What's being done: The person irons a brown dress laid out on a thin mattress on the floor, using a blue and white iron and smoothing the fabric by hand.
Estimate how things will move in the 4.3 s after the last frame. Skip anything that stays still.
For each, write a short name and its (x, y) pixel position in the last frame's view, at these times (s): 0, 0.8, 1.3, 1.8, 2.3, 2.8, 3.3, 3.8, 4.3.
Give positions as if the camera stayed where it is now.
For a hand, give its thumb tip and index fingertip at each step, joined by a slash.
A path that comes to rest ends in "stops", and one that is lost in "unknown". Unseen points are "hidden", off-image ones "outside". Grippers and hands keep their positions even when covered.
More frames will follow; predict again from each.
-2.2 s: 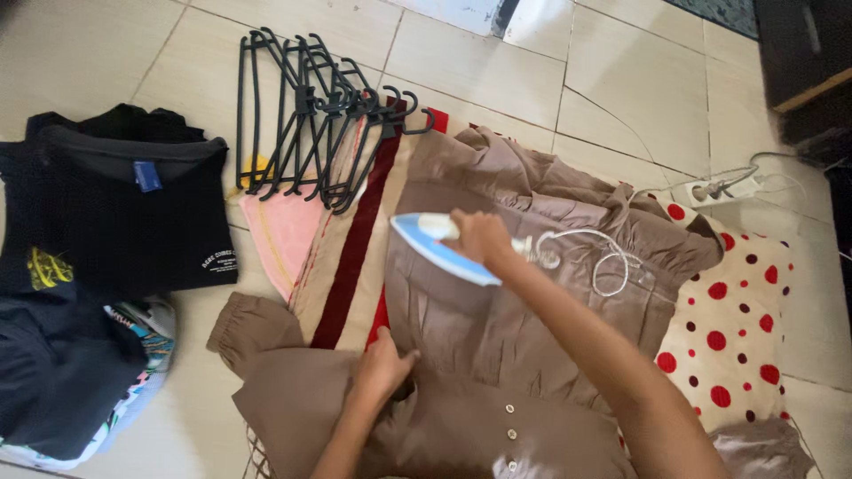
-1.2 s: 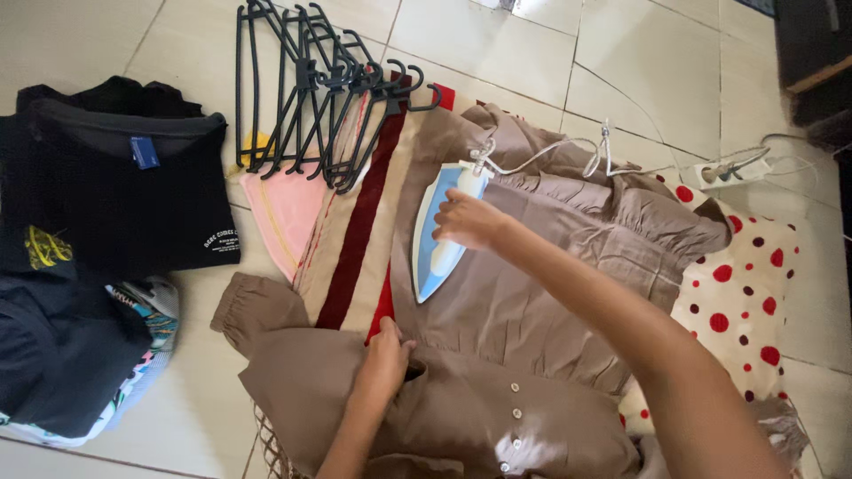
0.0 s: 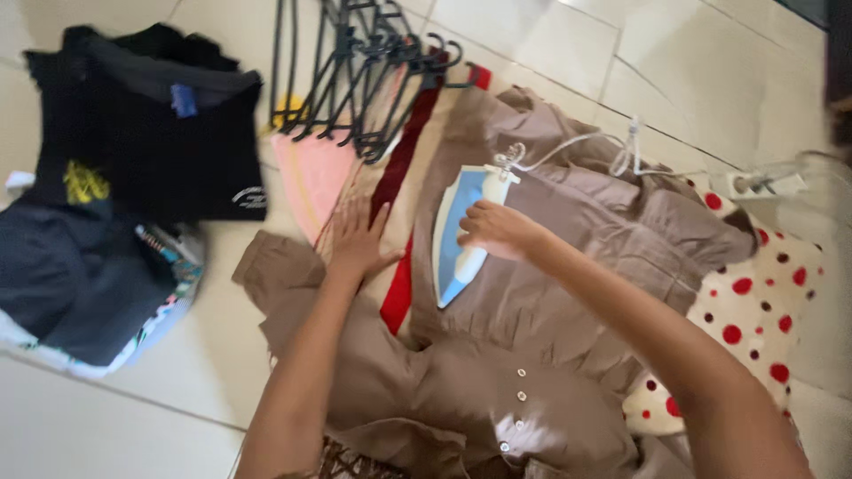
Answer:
blue and white iron: (466, 232) (456, 202) (445, 205) (437, 208) (442, 209) (471, 225) (478, 216) (616, 255) (575, 278)
left hand: (403, 251)/(383, 200) (399, 238)/(390, 198) (389, 234)/(391, 199) (389, 238)/(390, 198) (391, 236)/(392, 197) (392, 238)/(393, 200) (391, 239)/(393, 201) (441, 221)/(423, 218) (488, 235)/(488, 205)
right hand: (477, 239)/(472, 243) (468, 205)/(457, 210) (458, 208)/(449, 214) (448, 210)/(435, 216) (452, 209)/(444, 216) (486, 228)/(473, 233) (492, 221)/(483, 225) (616, 247)/(630, 223) (568, 275)/(594, 260)

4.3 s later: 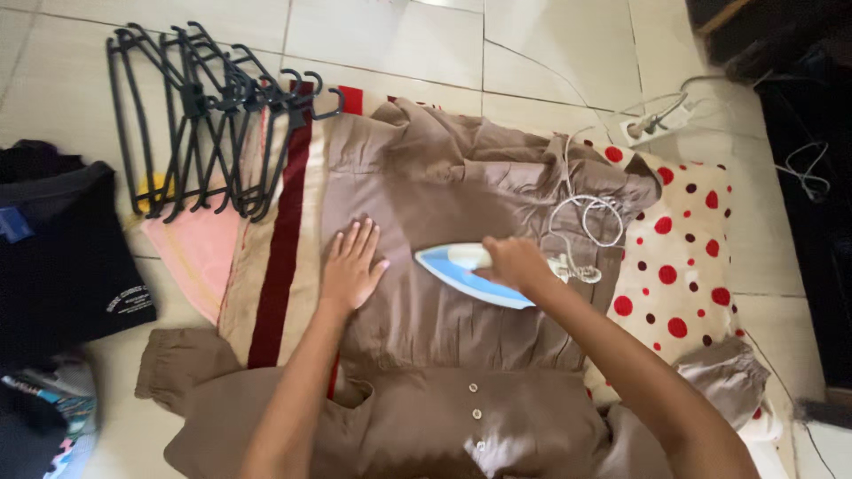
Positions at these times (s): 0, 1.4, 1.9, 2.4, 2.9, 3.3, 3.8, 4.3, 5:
blue and white iron: (479, 274) (500, 260) (499, 267) (486, 264) (490, 249) (487, 228) (484, 236) (483, 243) (522, 212)
left hand: (383, 259)/(374, 228) (392, 310)/(390, 307) (386, 305)/(381, 300) (388, 307)/(381, 306) (357, 289)/(346, 276) (322, 261)/(301, 239) stops
right hand: (471, 274)/(492, 251) (511, 266)/(507, 270) (512, 276)/(502, 279) (495, 271)/(482, 274) (502, 253)/(488, 259) (495, 238)/(486, 241) (495, 247)/(487, 250) (493, 251)/(482, 253) (551, 221)/(544, 200)

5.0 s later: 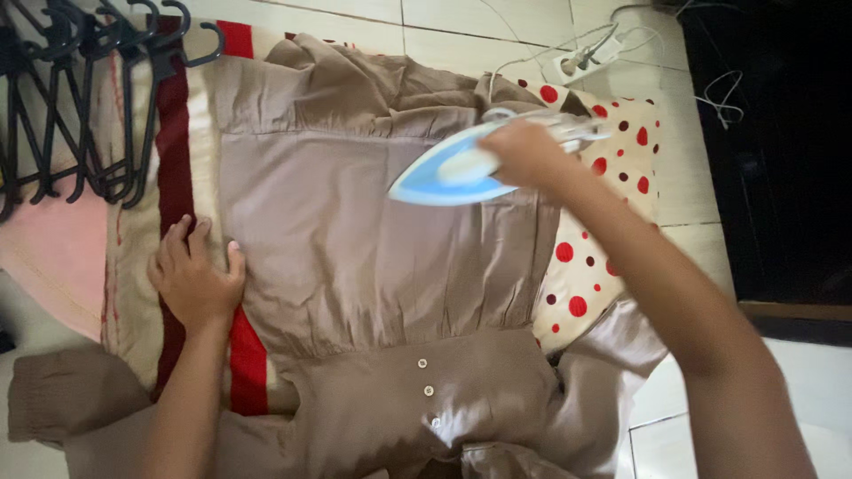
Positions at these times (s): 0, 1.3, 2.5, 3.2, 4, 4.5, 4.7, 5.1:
blue and white iron: (463, 168) (357, 178) outside (479, 196) (410, 213) (416, 208) (437, 195) (463, 187)
left hand: (233, 246)/(205, 228) (239, 212)/(244, 194) (565, 134)/(571, 131) (327, 82)/(325, 68) (420, 212)/(414, 184) (434, 204)/(418, 179) (455, 189)/(441, 164) (477, 187)/(468, 161)
right hand: (494, 175)/(485, 153) (342, 161)/(344, 162) (762, 71)/outside (477, 184)/(489, 159) (519, 251)/(539, 249) (529, 253)/(530, 255) (532, 253)/(530, 256) (533, 230)/(531, 239)

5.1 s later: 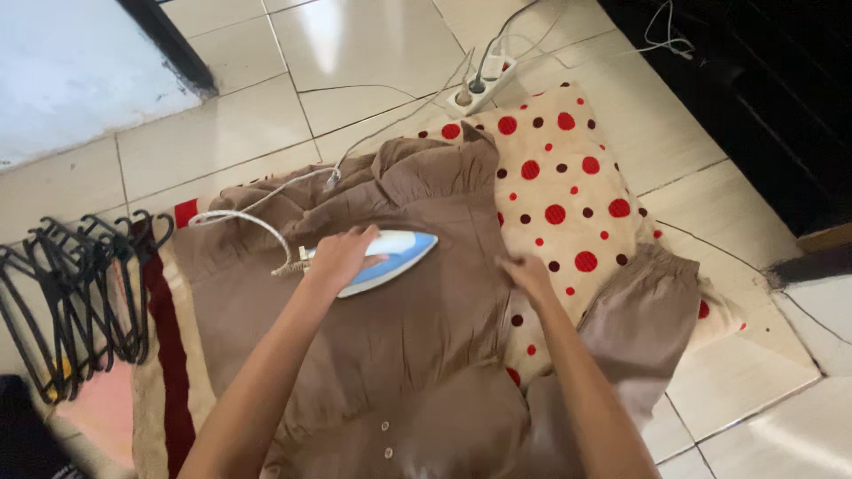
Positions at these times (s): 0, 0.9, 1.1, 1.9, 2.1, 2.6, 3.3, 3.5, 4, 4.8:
blue and white iron: (373, 259) (378, 247) (384, 233) (423, 223) (431, 223) (380, 257) (434, 241) (401, 267) (437, 230) (449, 234)
left hand: (385, 254)/(370, 235) (395, 241)/(379, 222) (400, 224)/(380, 210) (446, 214)/(420, 200) (453, 215)/(428, 201) (398, 250)/(374, 233) (454, 238)/(431, 220) (418, 264)/(396, 246) (457, 222)/(433, 205) (471, 231)/(447, 210)
right hand: (497, 258)/(508, 266) (484, 207)/(495, 208) (487, 208)/(496, 211) (497, 240)/(505, 241) (497, 242)/(505, 242) (501, 275)/(507, 273) (498, 287)/(512, 269) (503, 279)/(516, 269) stops

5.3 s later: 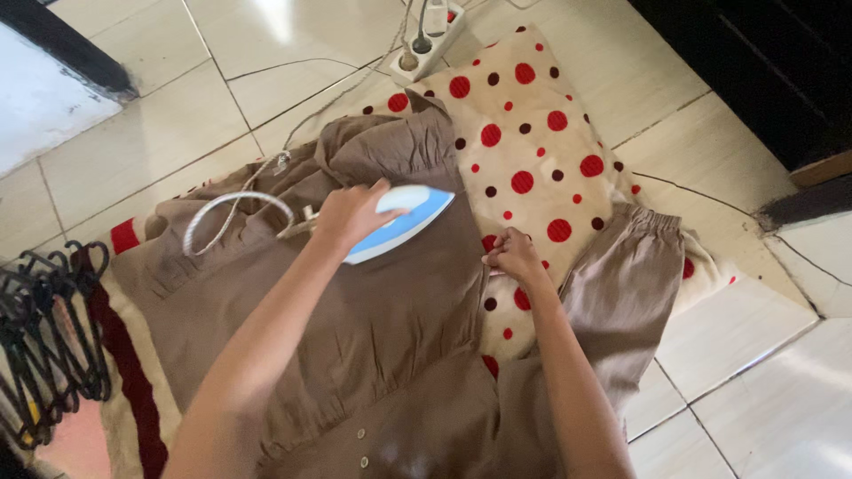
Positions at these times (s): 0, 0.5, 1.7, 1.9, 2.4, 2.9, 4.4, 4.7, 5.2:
blue and white iron: (389, 221) (376, 258) (428, 245) (410, 265) (409, 272) (425, 242) (413, 210) (412, 206) (450, 194)
left hand: (406, 214)/(380, 195) (394, 251)/(369, 233) (451, 240)/(423, 223) (430, 257)/(405, 238) (434, 266)/(407, 249) (450, 230)/(422, 215) (433, 198)/(403, 186) (434, 194)/(403, 180) (471, 182)/(444, 166)
right hand: (486, 258)/(495, 245) (486, 257)/(496, 243) (479, 277)/(498, 259) (475, 289)/(496, 257) (484, 282)/(499, 266) (486, 283)/(500, 268) (483, 287)/(492, 268) stops

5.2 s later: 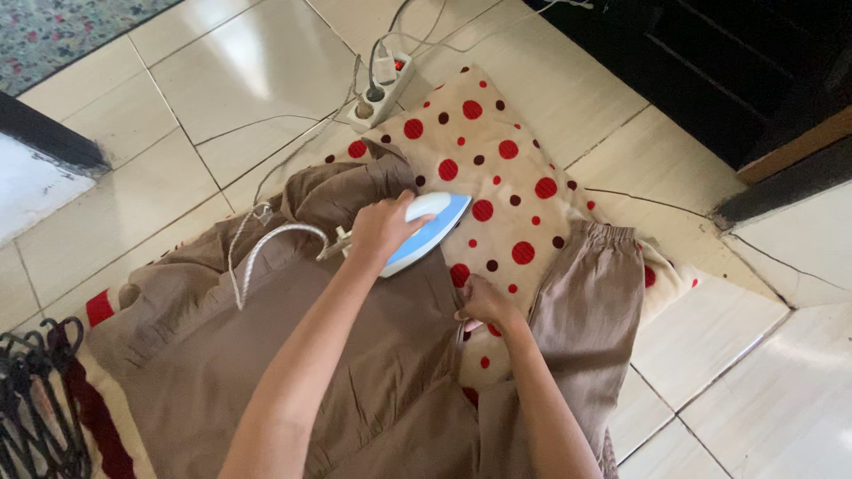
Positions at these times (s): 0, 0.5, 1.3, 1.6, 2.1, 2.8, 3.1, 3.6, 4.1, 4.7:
blue and white iron: (415, 230) (370, 260) (372, 271) (363, 282) (423, 254) (383, 298) (422, 274) (395, 303) (407, 305) (375, 328)
left hand: (433, 217)/(407, 204) (387, 246)/(357, 236) (386, 262)/(359, 248) (380, 273)/(353, 260) (441, 245)/(412, 234) (400, 292)/(371, 278) (439, 264)/(412, 252) (412, 292)/(387, 275) (428, 296)/(403, 282) (393, 322)/(369, 302)
right hand: (457, 315)/(465, 295) (457, 315)/(466, 294) (459, 314)/(469, 295) (459, 312)/(468, 294) (459, 312)/(469, 295) (461, 311)/(474, 294) (460, 313)/(471, 292) (459, 340)/(475, 307) (469, 337)/(481, 318) (465, 336)/(482, 317)

